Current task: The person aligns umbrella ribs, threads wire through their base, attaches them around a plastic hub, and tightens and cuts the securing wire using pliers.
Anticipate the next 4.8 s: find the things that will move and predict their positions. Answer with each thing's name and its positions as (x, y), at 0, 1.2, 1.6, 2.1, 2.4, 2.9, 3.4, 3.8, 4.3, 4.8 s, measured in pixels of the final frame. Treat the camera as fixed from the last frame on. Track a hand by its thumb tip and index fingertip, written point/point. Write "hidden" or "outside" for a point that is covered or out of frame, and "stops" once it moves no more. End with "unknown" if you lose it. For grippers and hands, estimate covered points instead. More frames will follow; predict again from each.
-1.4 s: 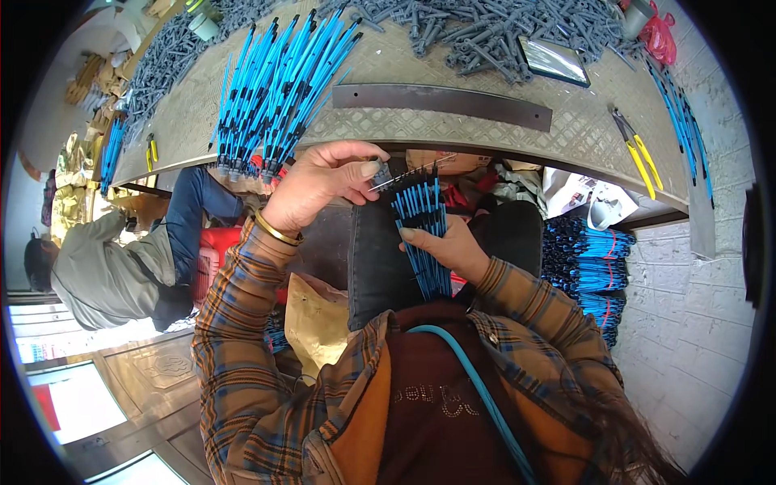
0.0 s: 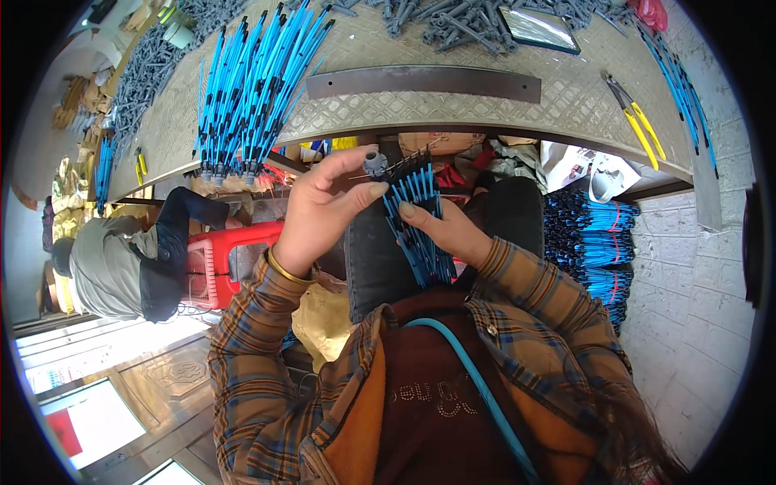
grey plastic hub: (376, 165) (381, 162) (384, 180) (382, 174) (382, 167) (382, 173) (382, 159) (393, 163) (385, 169) (387, 170)
left hand: (380, 189)/(378, 150) (382, 189)/(385, 150) (384, 203)/(390, 159) (377, 204)/(383, 169) (390, 190)/(386, 160) (384, 195)/(392, 165) (393, 183)/(401, 155) (401, 187)/(410, 162) (401, 185)/(402, 162) (398, 188)/(405, 151)
right hand: (404, 209)/(397, 221) (409, 210)/(394, 218) (411, 219)/(395, 226) (407, 220)/(395, 228) (407, 218)/(401, 214) (416, 218)/(403, 206) (419, 216)/(416, 203) (423, 216)/(417, 210) (418, 222)/(431, 220) (427, 210)/(422, 227)

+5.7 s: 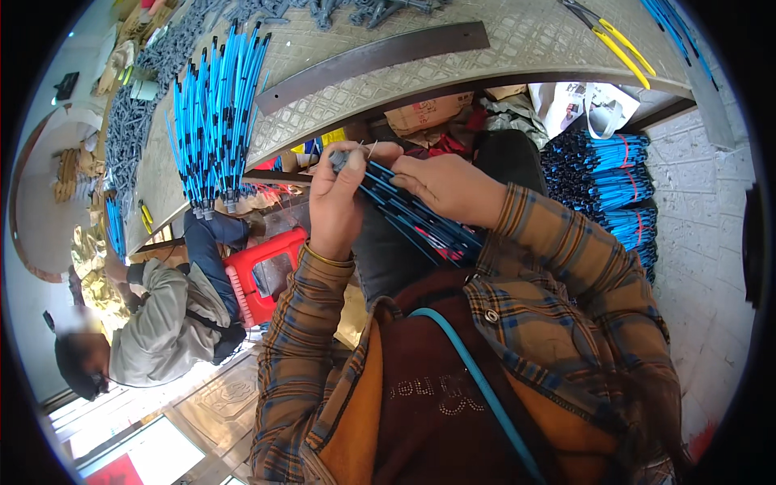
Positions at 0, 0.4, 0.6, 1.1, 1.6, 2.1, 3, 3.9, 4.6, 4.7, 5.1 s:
bundle of blue umbrella ribs: (406, 211) (405, 216) (406, 224) (401, 229) (419, 238) (435, 231) (419, 212) (432, 230) (420, 246) (423, 249) (438, 226)
grey plastic hub: (339, 161) (338, 165) (346, 173) (322, 199) (388, 199) (402, 195) (395, 167) (411, 190) (413, 220) (412, 221) (389, 213)
yellow-handled pliers: (606, 34) (606, 34) (606, 34) (606, 34) (606, 34) (606, 34) (600, 20) (467, 140) (496, 225) (490, 239) (476, 219)
left hand: (358, 156)/(366, 148) (353, 161)/(365, 156) (370, 166)/(368, 165) (349, 184)/(339, 186) (415, 196)/(399, 183) (431, 191)/(409, 171) (418, 162)/(402, 147) (431, 189)/(424, 163) (444, 236)/(443, 199) (440, 241)/(445, 206) (426, 231)/(418, 198)
right hand: (400, 183)/(402, 176) (396, 198)/(402, 192) (400, 204)/(405, 198) (417, 210)/(412, 203) (416, 199)/(398, 174) (433, 196)/(432, 183) (599, 31)/(611, 21) (501, 141)/(479, 122) (514, 235)/(513, 250) (516, 248)/(497, 272) (504, 262)/(482, 209)

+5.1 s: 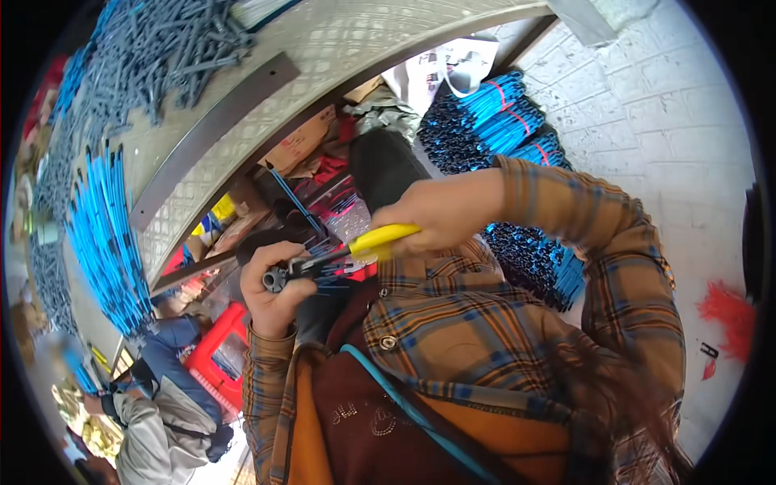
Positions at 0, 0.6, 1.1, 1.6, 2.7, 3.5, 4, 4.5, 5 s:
bundle of blue umbrella ribs: (325, 269) hidden hidden (321, 290) (322, 287) (294, 279) (281, 296) (297, 294) (299, 296)
grey plastic hub: (275, 279) (302, 271) (297, 268) (299, 267) (292, 266) (227, 269) (219, 284) (245, 276) (245, 274)
yellow-handled pliers: (354, 250) (380, 265) (372, 262) (376, 258) (360, 245) (309, 242) (293, 245) (310, 265) (309, 264)
left hand: (316, 280)/(296, 252) (345, 278)/(318, 242) (344, 292)/(320, 254) (348, 285)/(326, 247) (342, 269)/(327, 243) (218, 266)/(202, 203) (275, 280)/(257, 263) (296, 275)/(276, 256) (298, 277)/(276, 253)
right hand: (405, 273)/(365, 230) (430, 277)/(405, 279) (424, 276)/(397, 281) (406, 257)/(416, 266) (390, 254)/(403, 245) (316, 259)/(318, 243) (322, 262)/(320, 248) (346, 272)/(347, 258) (346, 272)/(343, 260)

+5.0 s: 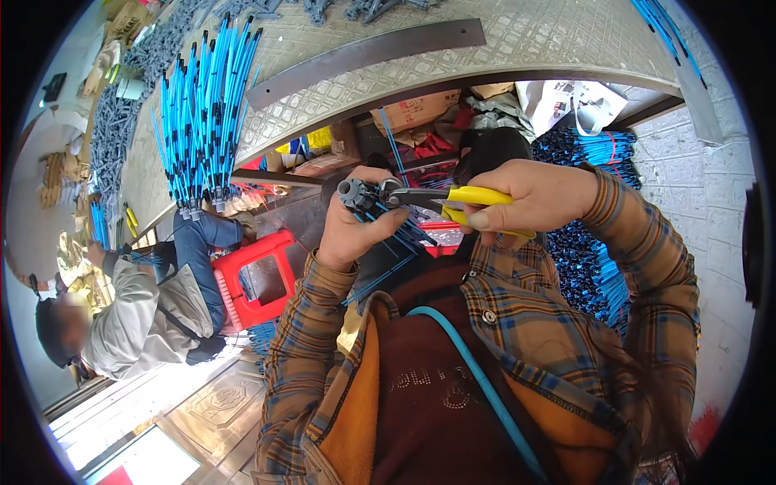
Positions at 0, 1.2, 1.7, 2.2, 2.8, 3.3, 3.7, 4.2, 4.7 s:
bundle of blue umbrella ribs: (398, 235) (402, 235) (403, 234) (401, 236) (399, 233) (397, 232) (400, 244) (401, 245) (407, 255)
grey plastic hub: (354, 193) (361, 195) (362, 195) (347, 190) (365, 188) (361, 183) (380, 189) (393, 193) (413, 200)
yellow-handled pliers: (449, 201) (452, 199) (451, 198) (445, 193) (458, 181) (458, 194) (460, 209) (477, 201) (494, 221)
left hand: (405, 217)/(395, 186) (411, 218)/(401, 187) (410, 217)/(401, 188) (401, 223)/(397, 187) (412, 221)/(409, 182) (412, 213)/(404, 182) (418, 211)/(405, 193) (424, 217)/(420, 184) (440, 229)/(441, 192)
right hand: (471, 225)/(460, 219) (476, 221)/(474, 220) (477, 231)/(479, 213) (452, 214)/(454, 200) (482, 209)/(489, 188) (473, 222)/(485, 225) (459, 227)/(464, 235) (479, 221)/(483, 234) (509, 216)/(492, 211)

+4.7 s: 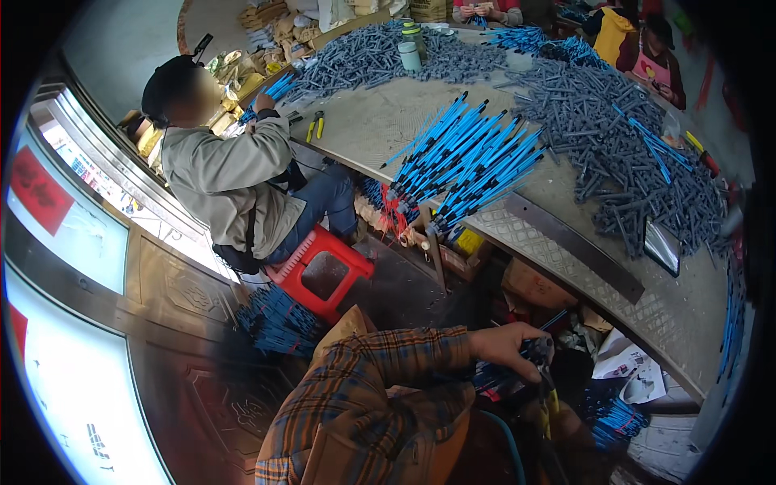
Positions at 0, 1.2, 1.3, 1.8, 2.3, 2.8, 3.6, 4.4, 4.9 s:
bundle of blue umbrella ribs: (503, 376) (516, 359) (520, 366) (518, 366) (520, 366) (523, 364) (519, 373) (522, 371) (524, 364)
grey plastic hub: (538, 350) (533, 312) (537, 324) (539, 329) (543, 331) (541, 319) (541, 333) (539, 327) (538, 315)
yellow-handled pliers: (549, 400) (562, 363) (550, 386) (535, 395) (548, 390) (561, 372) (558, 389) (564, 380) (566, 365)
left hand: (538, 378)/(553, 360) (531, 357)/(544, 337) (535, 363)/(549, 340) (535, 368)/(551, 346) (541, 366)/(554, 343) (540, 360)/(553, 334) (534, 376)/(551, 357) (542, 369)/(547, 354) (548, 354)/(553, 335)
right hand: (562, 403)/(552, 394) (559, 398)/(570, 362) (551, 420)/(539, 385) (548, 420)/(515, 419) (545, 419)/(533, 406) (553, 407)/(546, 394) (569, 401)/(553, 415) (562, 398)/(557, 404) (563, 389)/(571, 385)

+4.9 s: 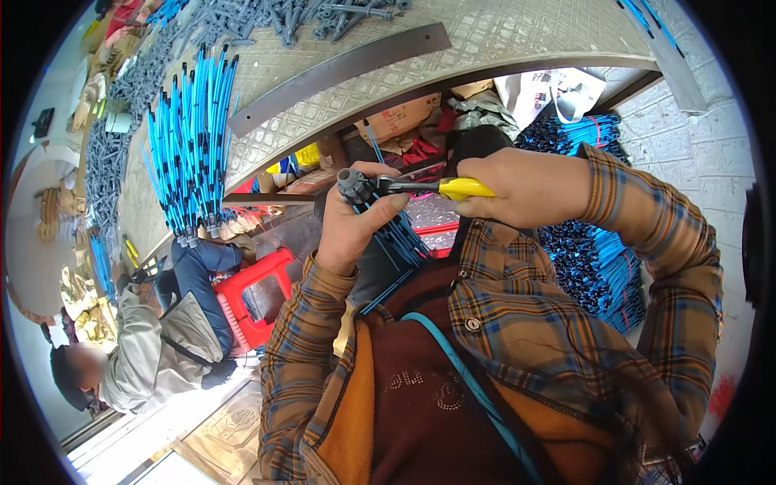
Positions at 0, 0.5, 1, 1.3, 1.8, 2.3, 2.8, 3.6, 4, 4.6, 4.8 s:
bundle of blue umbrella ribs: (395, 236) (402, 238) (403, 241) (402, 242) (401, 243) (405, 249) (399, 245) (404, 251) (389, 258) (371, 249) (373, 259)
grey plastic hub: (352, 184) (364, 191) (360, 191) (352, 200) (358, 200) (364, 203) (354, 209) (370, 216) (352, 214) (302, 245) (300, 255)
yellow-handled pliers: (440, 188) (455, 190) (456, 189) (443, 175) (450, 172) (458, 181) (456, 185) (457, 183) (542, 7) stops
left hand: (406, 201)/(393, 178) (412, 202)/(398, 188) (412, 205)/(399, 191) (398, 223)/(393, 182) (399, 222)/(396, 186) (409, 223)/(396, 216) (380, 244)/(393, 208) (402, 253)/(401, 221) (389, 228)/(386, 218) (334, 240)/(334, 236) (332, 247)/(331, 248)
right hand: (462, 217)/(475, 196) (470, 217)/(484, 197) (475, 218)/(486, 197) (483, 187)/(466, 164) (492, 177)/(467, 160) (506, 189)/(491, 174) (502, 185)/(477, 171) (497, 198)/(476, 186) (559, 46)/(557, 29) (365, 207)/(358, 213) (367, 223)/(365, 224)

